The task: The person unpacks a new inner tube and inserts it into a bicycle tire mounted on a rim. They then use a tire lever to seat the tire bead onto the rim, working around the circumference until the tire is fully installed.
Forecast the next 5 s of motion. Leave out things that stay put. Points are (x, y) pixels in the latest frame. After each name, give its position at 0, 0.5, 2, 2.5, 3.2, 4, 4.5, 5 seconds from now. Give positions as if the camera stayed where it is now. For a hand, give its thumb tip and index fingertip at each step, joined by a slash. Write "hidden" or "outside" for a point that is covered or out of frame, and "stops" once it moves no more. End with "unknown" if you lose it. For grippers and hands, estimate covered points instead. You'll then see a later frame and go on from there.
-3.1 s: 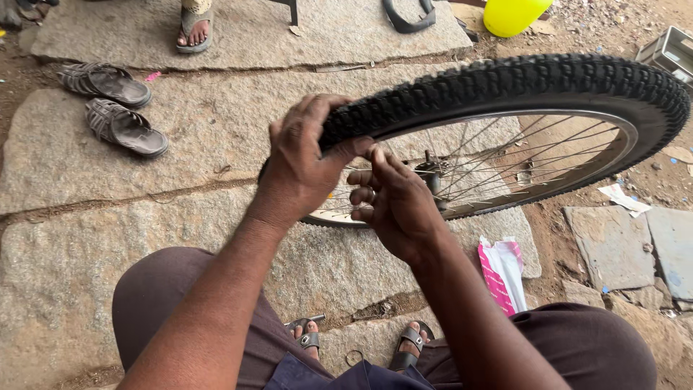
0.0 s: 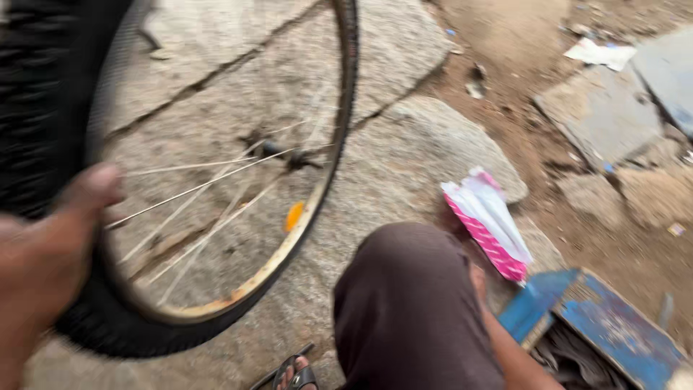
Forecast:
bicycle wheel with black knobby tire: hidden (225, 158) (259, 143) (264, 145) stops
right hand: (459, 260)/(462, 257) (440, 128)/(436, 119) (275, 276)/(274, 260) (279, 274)/(284, 276) (289, 264)/(287, 261) (284, 266)/(285, 263) (273, 271)/(286, 274) (272, 280)/(286, 279)

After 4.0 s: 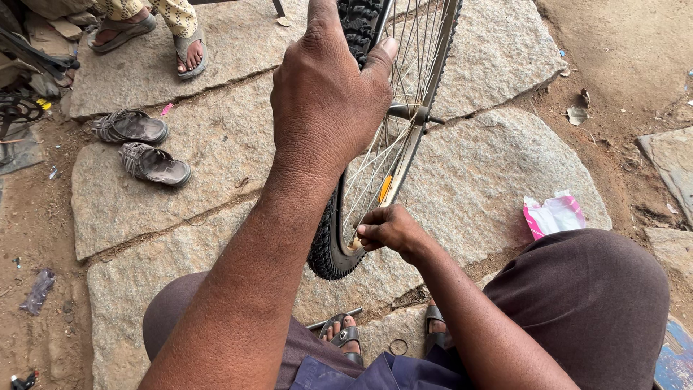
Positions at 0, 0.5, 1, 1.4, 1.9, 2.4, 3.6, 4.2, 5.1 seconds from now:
bicycle wheel with black knobby tire: (396, 109) (398, 110) (397, 108) (392, 104) (398, 104) (404, 102) (426, 66) (395, 105) (440, 84)
left hand: (389, 42)/outside (391, 43)/outside (389, 42)/(329, 0) (375, 54)/(324, 33) (390, 53)/(331, 30) (396, 52)/(342, 26) (416, 60)/(360, 24) (354, 159)/(294, 124) (391, 146)/(331, 140)
right hand: (359, 229)/(359, 229) (349, 231)/(356, 239) (347, 239)/(356, 243) (348, 238)/(348, 233) (349, 242)/(348, 230) (354, 240)/(352, 229) (360, 245)/(354, 235) (335, 209)/(322, 208) (369, 163)/(358, 163)

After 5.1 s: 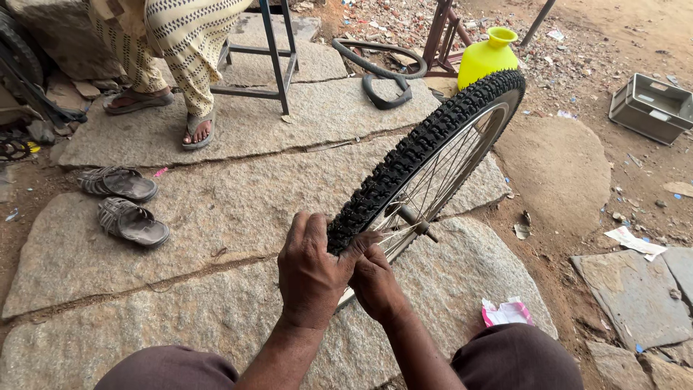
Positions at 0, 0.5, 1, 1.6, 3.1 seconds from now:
bicycle wheel with black knobby tire: (417, 195) (423, 199) (419, 204) (404, 202) (357, 190)
left hand: (377, 239)/(325, 226) (376, 245)/(323, 225) (357, 251)/(314, 232) (323, 251)/(287, 239) (351, 198)/(309, 159)
right hand: (351, 250)/(342, 248) (348, 256)/(340, 249) (341, 259)/(324, 257) (325, 260)/(317, 258) (394, 243)/(388, 236)

